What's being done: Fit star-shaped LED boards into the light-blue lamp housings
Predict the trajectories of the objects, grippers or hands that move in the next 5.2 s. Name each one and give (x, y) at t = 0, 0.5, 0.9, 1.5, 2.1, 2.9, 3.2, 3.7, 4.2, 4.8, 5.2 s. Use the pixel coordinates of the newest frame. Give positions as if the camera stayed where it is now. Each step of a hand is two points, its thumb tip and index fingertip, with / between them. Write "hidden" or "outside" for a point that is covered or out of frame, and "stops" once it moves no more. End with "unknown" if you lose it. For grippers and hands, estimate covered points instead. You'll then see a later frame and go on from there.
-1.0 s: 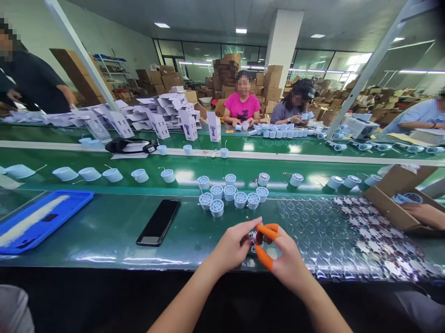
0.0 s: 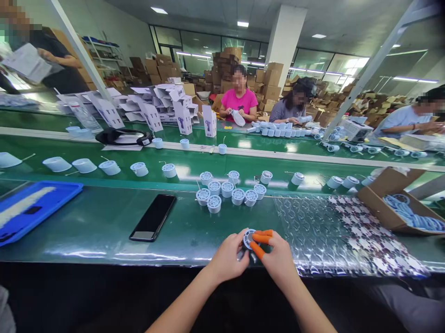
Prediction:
light-blue lamp housing: (250, 240) (250, 242) (277, 243) (266, 168) (270, 177) stops
light-blue lamp housing: (234, 177) (234, 177) (234, 177) (245, 171) (255, 166) (237, 232) (243, 235) (257, 235) (256, 233) stops
star-shaped LED board: (251, 239) (250, 241) (269, 252) (270, 204) (271, 174) stops
star-shaped LED board: hidden hidden hidden (358, 243) (360, 236) (322, 237) (324, 238) (299, 237) (263, 234) (255, 233) (255, 233)
left hand: (248, 253)/(253, 232) (254, 253)/(256, 239) (268, 255)/(269, 234) (263, 172)/(259, 166) (251, 169)/(250, 166) (238, 220)/(234, 227) (240, 221)/(234, 231) (252, 226)/(259, 216) (257, 237)/(262, 225) (244, 233)/(254, 229) (246, 239)/(255, 229)
right hand: (253, 243)/(252, 238) (255, 247)/(255, 233) (265, 253)/(280, 226) (359, 247)/(357, 239) (359, 243)/(357, 236) (322, 242)/(325, 235) (323, 242)/(325, 235) unknown

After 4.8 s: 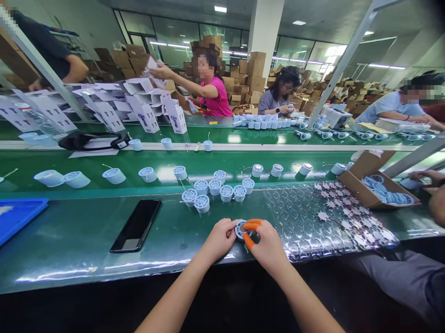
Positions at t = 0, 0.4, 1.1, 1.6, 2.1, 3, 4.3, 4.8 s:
light-blue lamp housing: (242, 229) (242, 230) (241, 232) (240, 233) (234, 229) (249, 234) (234, 161) (238, 167)
light-blue lamp housing: (220, 176) (220, 176) (220, 176) (220, 176) (220, 176) (220, 176) (220, 176) (255, 171)
star-shaped LED board: (244, 228) (244, 229) (239, 232) (232, 232) (226, 229) (250, 246) hidden (238, 163)
star-shaped LED board: hidden hidden hidden hidden hidden hidden (335, 219) (321, 222)
left hand: (234, 230)/(244, 224) (236, 235)/(245, 224) (247, 243)/(246, 230) (249, 242)/(243, 234) (245, 232)/(234, 222) (257, 249)/(249, 219) (231, 166)/(229, 159) (255, 176)/(250, 170)
right hand: (249, 236)/(243, 229) (246, 235)/(243, 229) (250, 236)/(243, 232) (251, 230)/(244, 231) (245, 227)/(253, 206) (250, 248)/(257, 212) (336, 218)/(335, 213) (317, 224)/(324, 218)

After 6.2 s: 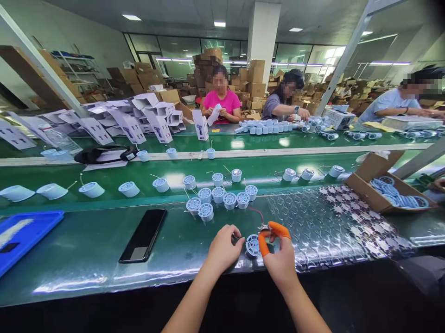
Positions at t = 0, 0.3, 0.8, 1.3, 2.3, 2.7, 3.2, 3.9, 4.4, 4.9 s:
light-blue lamp housing: (254, 245) (256, 247) (253, 246) (259, 249) (285, 172) (285, 177) stops
light-blue lamp housing: (218, 179) (218, 179) (218, 179) (218, 179) (218, 179) (228, 178) (244, 224) (250, 244) stops
star-shaped LED board: (265, 230) (260, 237) (255, 245) (259, 250) (279, 194) (286, 174) stops
star-shaped LED board: hidden hidden hidden hidden (343, 229) (356, 229) (316, 219) (285, 226) stops
left hand: (240, 239)/(240, 236) (248, 238)/(259, 227) (245, 243)/(253, 239) (255, 259)/(258, 241) (277, 175)/(273, 170) (239, 176)/(234, 170) (252, 227)/(245, 222) (245, 236)/(244, 239) (242, 238)/(243, 241) (237, 246)/(245, 240)
right hand: (263, 235)/(269, 224) (260, 244)/(262, 231) (260, 250)/(254, 244) (259, 252)/(260, 235) (346, 231)/(348, 229) (362, 233)/(360, 229) (320, 225)/(319, 219) (283, 229)/(286, 216) (281, 227)/(283, 222) (278, 228)/(280, 221)

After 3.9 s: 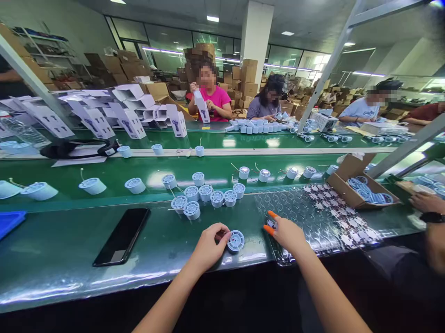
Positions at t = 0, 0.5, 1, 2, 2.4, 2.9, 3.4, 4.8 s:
star-shaped LED board: (270, 223) (270, 222) (267, 223) (236, 244) (236, 243) (233, 251) (229, 250) (238, 245)
left hand: (230, 234)/(230, 237) (227, 235)/(229, 239) (223, 244)/(231, 237) (233, 240)/(237, 242) (228, 240)/(232, 243) (225, 243)/(230, 252) (232, 255)/(226, 270) (229, 248)/(235, 246)
right hand: (269, 226)/(272, 214) (267, 224)/(269, 219) (263, 225)/(266, 218) (242, 255)/(236, 238) (241, 245)/(239, 235) (237, 261)/(232, 241) (239, 256)/(229, 241) (244, 253)/(238, 238)

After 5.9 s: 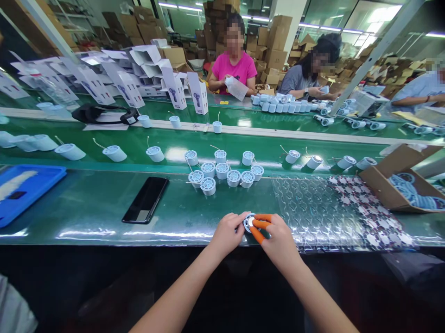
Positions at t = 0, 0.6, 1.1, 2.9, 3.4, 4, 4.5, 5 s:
light-blue lamp housing: (250, 223) (250, 224) (264, 231) (299, 157) stops
light-blue lamp housing: (248, 158) (248, 158) (248, 158) (252, 209) (250, 216) (257, 212) stops
star-shaped LED board: (252, 222) (251, 223) (261, 241) (301, 154) stops
star-shaped LED board: hidden hidden hidden (364, 236) (361, 234) (316, 208) (262, 210) (267, 209)
left hand: (241, 223)/(252, 215) (241, 224)/(252, 215) (259, 240)/(264, 223) (251, 216)/(256, 203) (246, 202)/(245, 209) (248, 205)/(248, 212) (242, 208)/(247, 213) (244, 210)/(257, 200)
right hand: (255, 227)/(251, 223) (260, 224)/(253, 228) (260, 241)/(276, 206) (364, 238)/(367, 237) (360, 237)/(362, 237) (321, 214)/(319, 205) (263, 214)/(259, 206) (264, 214)/(268, 207)

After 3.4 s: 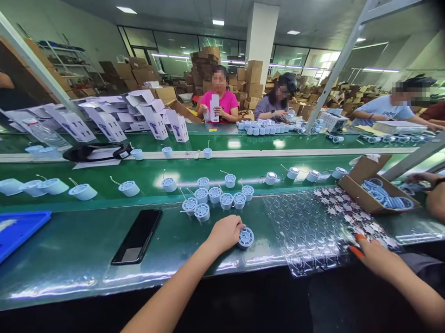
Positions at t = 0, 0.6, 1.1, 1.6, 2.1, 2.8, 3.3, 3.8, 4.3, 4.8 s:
light-blue lamp housing: (245, 238) (251, 233) (251, 234) (252, 236) (252, 236) (253, 234) (253, 235) (256, 238) (286, 232) (272, 174)
star-shaped LED board: (353, 241) (304, 221) (257, 231) (262, 229) (256, 234) (255, 232) (253, 234) (252, 239) (288, 233) hidden
left hand: (241, 224)/(240, 231) (242, 227)/(244, 235) (238, 231)/(242, 235) (239, 233)/(250, 221) (242, 235)/(251, 230) (243, 240)/(253, 228) (244, 240)/(252, 229) (259, 247)/(258, 232) (277, 243)/(277, 223) (277, 180)/(275, 172)
right hand: (353, 245)/(355, 245) (308, 227)/(306, 218) (257, 234)/(253, 227) (258, 235)/(261, 227) (259, 242)/(258, 230) (260, 240)/(253, 233) (257, 241)/(252, 236) (259, 247)/(262, 228) (274, 245)/(284, 220) (324, 194)/(322, 191)

